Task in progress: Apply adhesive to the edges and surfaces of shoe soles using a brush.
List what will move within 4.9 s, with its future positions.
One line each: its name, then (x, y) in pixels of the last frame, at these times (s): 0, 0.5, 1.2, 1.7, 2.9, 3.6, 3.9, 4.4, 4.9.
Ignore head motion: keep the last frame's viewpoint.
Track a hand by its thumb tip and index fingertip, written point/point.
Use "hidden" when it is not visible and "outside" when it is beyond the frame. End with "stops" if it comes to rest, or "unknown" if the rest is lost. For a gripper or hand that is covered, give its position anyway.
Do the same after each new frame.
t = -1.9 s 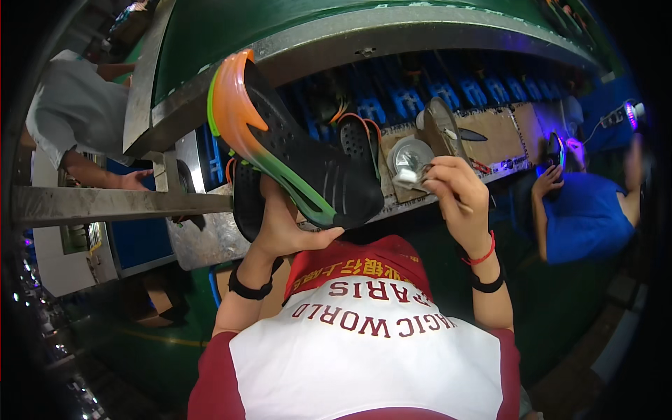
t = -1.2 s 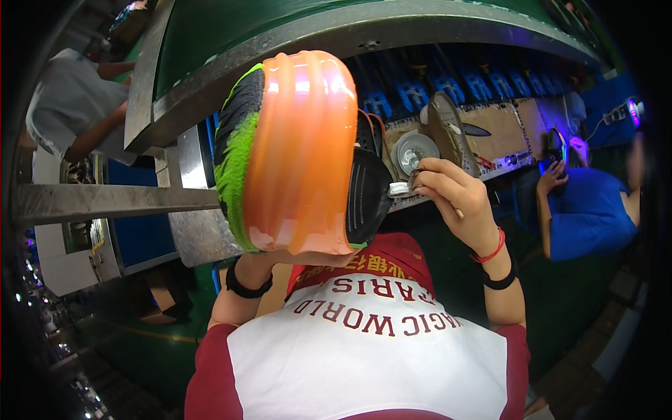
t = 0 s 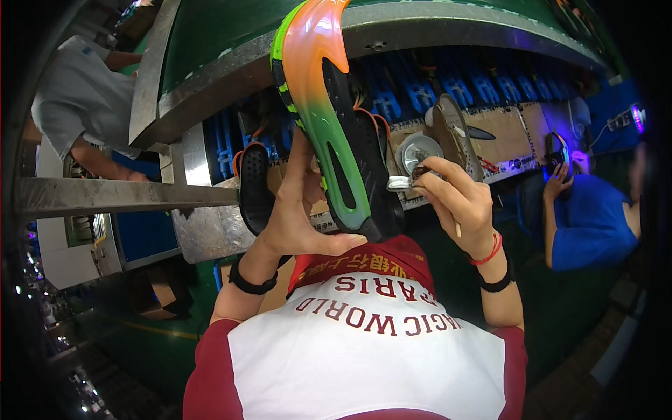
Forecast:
black shoe sole with orange and green trim: (336, 131) (342, 134) (319, 151) (302, 163) (344, 243) hidden hidden hidden (337, 244)
wooden brush and metal clip with white glue pad: (413, 183) (410, 170) (427, 161) (420, 160) (456, 189) (449, 185) (452, 181) (447, 187) (450, 188)
left hand: (357, 238)/(306, 117) (360, 237)/(311, 118) (335, 232)/(294, 141) (330, 237)/(299, 162) (362, 211)/(348, 176) unknown
right hand: (422, 190)/(428, 180) (421, 176)/(427, 166) (433, 149)/(432, 151) (427, 154)/(426, 156) (481, 178)/(472, 184) (475, 173)/(465, 179) (478, 169)/(468, 175) (474, 174)/(465, 182) (477, 176)/(467, 182)

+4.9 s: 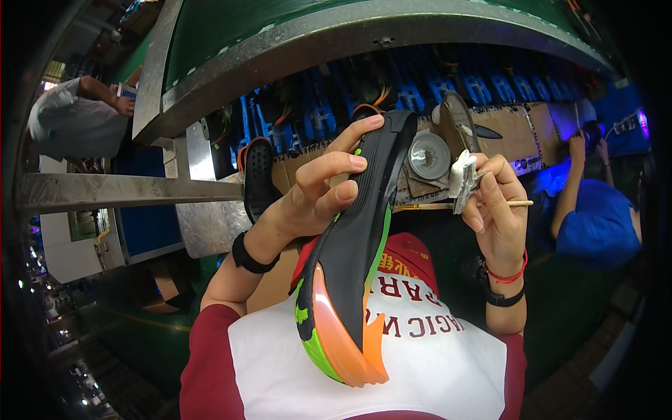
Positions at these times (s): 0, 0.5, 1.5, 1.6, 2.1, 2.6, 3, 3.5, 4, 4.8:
black shoe sole with orange and green trim: (354, 241) (359, 240) (412, 161) (407, 199) (415, 228) (414, 229) (410, 229) (408, 228) (505, 109) (550, 2)
wooden brush and metal clip with white glue pad: (466, 187) (476, 184) (562, 228) (563, 236) (546, 224) (533, 201) (525, 201) (531, 195) (578, 235) (468, 192)
left hand: (371, 201)/(365, 171) (381, 199)/(375, 172) (442, 214)/(450, 179) (444, 191)/(455, 162) (452, 184)/(479, 152) (445, 187)/(480, 164) (443, 187)/(477, 163) (447, 189)/(476, 160) (510, 162)/(500, 94) (348, 171)/(333, 163)
right hand: (493, 176)/(483, 181) (500, 174)/(489, 181) (579, 231)/(573, 222) (582, 240)/(574, 233) (569, 224)/(560, 222) (556, 199)/(546, 199) (552, 199)/(541, 199) (556, 191)/(548, 190) (589, 245)/(584, 238) (475, 192)/(477, 192)

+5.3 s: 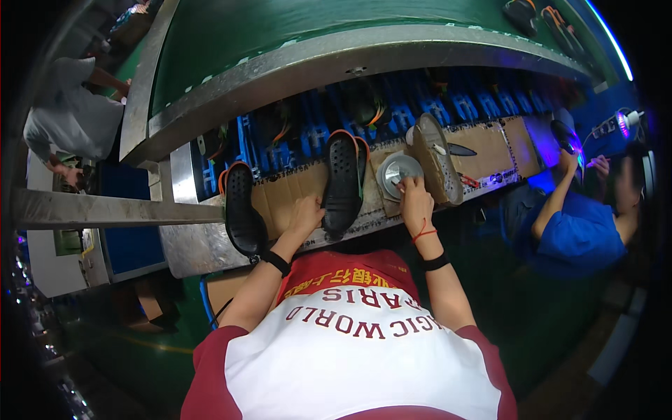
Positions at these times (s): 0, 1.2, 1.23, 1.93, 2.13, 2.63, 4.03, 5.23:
wooden brush and metal clip with white glue pad: (400, 186) (383, 211) (382, 213) (381, 209) (382, 200) (370, 208) (400, 180) (450, 188)
black shoe sole with orange and green trim: hidden (264, 201) (264, 206) (283, 245) (277, 251) (290, 268) (275, 174) (320, 159)
left hand: (321, 210)/(318, 203) (319, 246)/(313, 206) (316, 249)/(311, 209) (311, 232)/(310, 195) (294, 238)/(293, 201) (321, 199)/(322, 164) (324, 230)/(322, 186) (336, 236)/(307, 154)
right hand: (402, 187)/(404, 183) (393, 218)/(393, 210) (390, 224)/(390, 215) (394, 219)/(391, 208) (395, 214)/(391, 203) (384, 208)/(385, 198) (408, 183)/(406, 182) (471, 182)/(463, 175)

